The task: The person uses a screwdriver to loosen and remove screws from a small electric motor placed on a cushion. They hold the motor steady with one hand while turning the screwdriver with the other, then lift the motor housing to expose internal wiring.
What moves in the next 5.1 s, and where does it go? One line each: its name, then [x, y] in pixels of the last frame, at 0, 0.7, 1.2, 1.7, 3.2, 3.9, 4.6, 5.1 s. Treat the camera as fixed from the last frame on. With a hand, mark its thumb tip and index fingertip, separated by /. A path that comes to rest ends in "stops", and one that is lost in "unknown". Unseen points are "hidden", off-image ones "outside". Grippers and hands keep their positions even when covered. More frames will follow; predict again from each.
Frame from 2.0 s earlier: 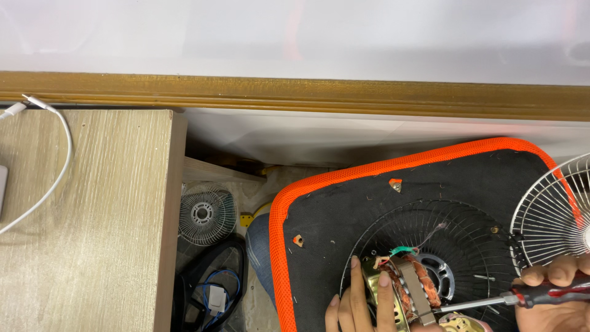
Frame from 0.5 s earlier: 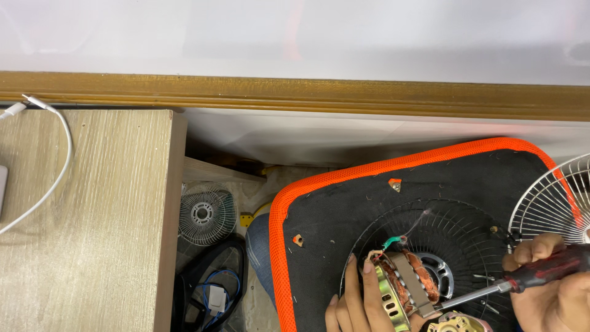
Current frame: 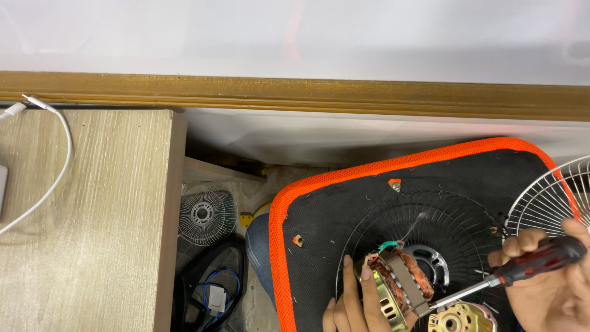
left hand: [415, 300]/[360, 266] [407, 302]/[359, 271] [412, 306]/[364, 266] [412, 293]/[363, 263] [389, 282]/[363, 259] [389, 287]/[365, 261] [386, 288]/[369, 258] [378, 294]/[369, 259]
right hand: [574, 267]/[567, 236] [562, 261]/[577, 224] [564, 256]/[554, 235] [571, 257]/[562, 228] [578, 263]/[564, 220] [585, 261]/[573, 235] [586, 271]/[547, 240] [583, 277]/[548, 249]

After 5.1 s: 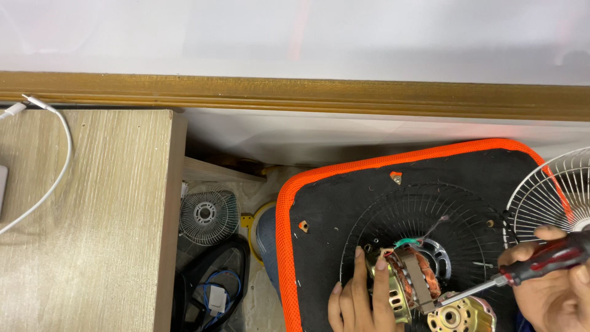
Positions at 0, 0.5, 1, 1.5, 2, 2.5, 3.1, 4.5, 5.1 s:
red and black screwdriver: [516, 272] [513, 268] [505, 259] [503, 258] [508, 263] [510, 264] [509, 268] [512, 270] [506, 263]
left hand: [381, 289]/[371, 255] [386, 288]/[368, 255] [390, 284]/[368, 255] [392, 282]/[369, 254] [391, 283]/[369, 255] [392, 282]/[369, 256] [394, 282]/[369, 257] [382, 278]/[370, 256] [392, 290]/[369, 259]
right hand: [579, 270]/[545, 243] [573, 266]/[559, 251] [554, 254]/[562, 216] [555, 253]/[563, 210] [563, 251]/[564, 218] [563, 258]/[553, 231] [562, 260]/[560, 229] [577, 264]/[572, 222] [559, 255]/[563, 218]

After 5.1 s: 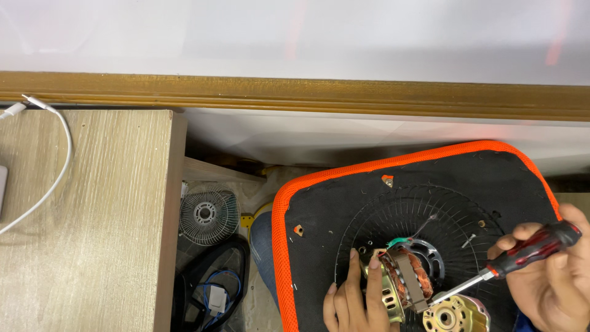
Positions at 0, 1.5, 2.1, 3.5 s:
right hand: [558, 256]/[562, 218] [554, 260]/[552, 230] [554, 266]/[563, 216] [553, 254]/[554, 215]

